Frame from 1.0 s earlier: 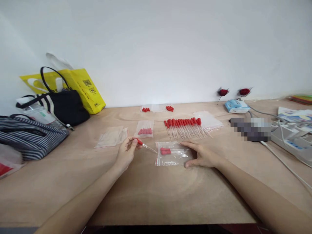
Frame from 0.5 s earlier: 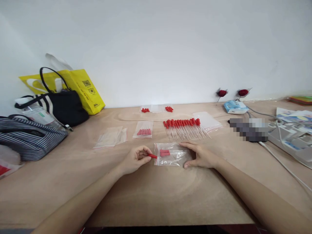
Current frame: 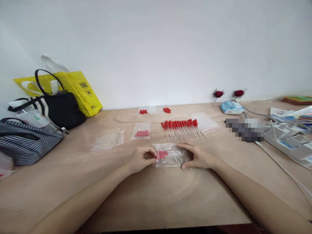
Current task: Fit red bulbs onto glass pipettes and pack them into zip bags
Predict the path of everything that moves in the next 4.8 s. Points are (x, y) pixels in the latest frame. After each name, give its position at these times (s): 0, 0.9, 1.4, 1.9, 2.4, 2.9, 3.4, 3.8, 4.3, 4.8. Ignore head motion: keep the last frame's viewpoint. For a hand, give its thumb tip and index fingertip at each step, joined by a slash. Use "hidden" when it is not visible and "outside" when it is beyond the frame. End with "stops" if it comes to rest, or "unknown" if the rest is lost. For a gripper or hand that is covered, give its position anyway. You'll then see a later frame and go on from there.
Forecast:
glass pipette with red bulb: hidden hidden hidden hidden (139, 146) (153, 155) (158, 155) (169, 155) hidden hidden
left hand: (158, 161)/(156, 159) (157, 156)/(154, 155) (163, 121)/(162, 120) unknown

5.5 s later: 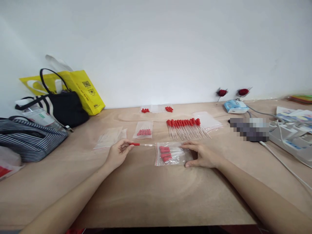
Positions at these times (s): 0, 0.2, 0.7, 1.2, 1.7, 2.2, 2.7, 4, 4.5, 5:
clear zip bag: (173, 154) (173, 154) (174, 154) (175, 154) (174, 156) (160, 154) (148, 127) stops
clear zip bag: hidden hidden hidden hidden hidden hidden hidden hidden (144, 157) (157, 155)
glass pipette with red bulb: (142, 145) (149, 146) (165, 147) (170, 147) hidden hidden hidden hidden hidden hidden
left hand: (135, 146)/(133, 144) (141, 147)/(139, 145) (156, 146)/(155, 142) (161, 149)/(166, 145) (162, 149)/(157, 147) (150, 149)/(154, 143) (144, 130)/(145, 125) unknown
right hand: (187, 168)/(179, 148) (187, 168)/(179, 148) (187, 169)/(179, 148) (187, 169)/(179, 147) (187, 169)/(179, 148) (187, 170)/(178, 148) (187, 170)/(178, 149) (186, 170)/(178, 149) (186, 170)/(178, 149) (176, 177)/(170, 155)

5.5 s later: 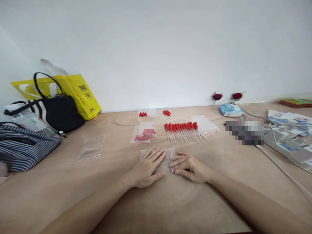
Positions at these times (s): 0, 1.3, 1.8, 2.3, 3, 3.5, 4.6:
clear zip bag: (157, 161) (163, 162) (162, 161) (165, 162) stops
glass pipette with red bulb: hidden (185, 137) (175, 152) (165, 165) stops
glass pipette with red bulb: hidden hidden hidden hidden (170, 132) (188, 133) (166, 162)
left hand: (165, 174)/(165, 154) (160, 173)/(161, 155) (156, 172)/(157, 153) (156, 174)/(160, 153) (152, 175)/(157, 157) (152, 177)/(157, 156) (152, 177)/(158, 155)
right hand: (175, 173)/(172, 177) (188, 121)/(188, 128) (187, 143)/(187, 147) (178, 159)/(176, 160) (165, 125)/(168, 125) (193, 119)/(192, 124) (178, 161)/(177, 161)

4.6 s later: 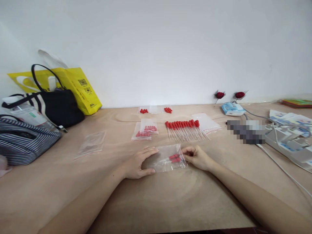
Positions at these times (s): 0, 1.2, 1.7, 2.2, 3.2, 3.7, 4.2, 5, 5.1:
glass pipette with red bulb: hidden (173, 127) (194, 143) (179, 151) (167, 158) (167, 158) (167, 158) hidden hidden
glass pipette with red bulb: hidden hidden hidden hidden (174, 131) (177, 124) (192, 142) (169, 155) (168, 155)
right hand: (179, 158)/(178, 158) (174, 127)/(177, 133) (190, 142)/(198, 134) (183, 149)/(187, 146) (173, 132)/(174, 131) (174, 130)/(176, 120) (191, 139)/(201, 134) (180, 150)/(177, 150) (181, 151)/(176, 152)

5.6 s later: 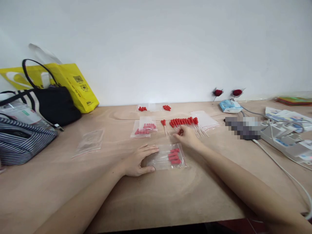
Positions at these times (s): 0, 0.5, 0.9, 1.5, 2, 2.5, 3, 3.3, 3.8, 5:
clear zip bag: (166, 157) (167, 157) (166, 156) (166, 156) (167, 155) (166, 154) (166, 155) (166, 155) (167, 156) (115, 120)
glass pipette with red bulb: (166, 128) (168, 128) (186, 132) (186, 141) (171, 151) (166, 150) (164, 151) (164, 151) (164, 151) hidden
left hand: (155, 170)/(161, 151) (154, 171)/(161, 152) (154, 170)/(160, 151) (154, 171)/(160, 151) (154, 169)/(159, 148) (154, 169)/(159, 148) (155, 170)/(160, 149) (155, 170)/(161, 151) (154, 170)/(160, 151) (120, 122)/(116, 120)
right hand: (174, 135)/(177, 134) (169, 128)/(169, 124) (183, 130)/(187, 118) (187, 137)/(193, 137) (179, 149)/(177, 148) (175, 147)/(170, 146) (176, 148)/(174, 150) (181, 158)/(182, 159) (182, 158)/(182, 157) (179, 151)/(179, 149)

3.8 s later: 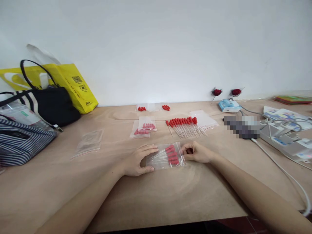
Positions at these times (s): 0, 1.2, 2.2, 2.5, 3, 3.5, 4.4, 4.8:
clear zip bag: (166, 156) (114, 120) (125, 130) stops
clear zip bag: hidden hidden (122, 169) (132, 175) (157, 159) (157, 153) stops
glass pipette with red bulb: (170, 128) (170, 128) (170, 128) (170, 128) (169, 128) (172, 123) (172, 152) (168, 154)
left hand: (153, 170)/(159, 151) (119, 123)/(115, 121) (119, 173)/(117, 154) (134, 177)/(145, 163) (158, 157)/(155, 145) (164, 162)/(163, 149) (165, 160)/(166, 148) (166, 159)/(165, 147)
right hand: (181, 158)/(181, 157) (178, 151)/(178, 149) (178, 151)/(178, 150) (179, 150)/(179, 150) (169, 131)/(171, 128) (174, 130)/(172, 118) (179, 142)/(176, 141) (172, 154)/(176, 153)

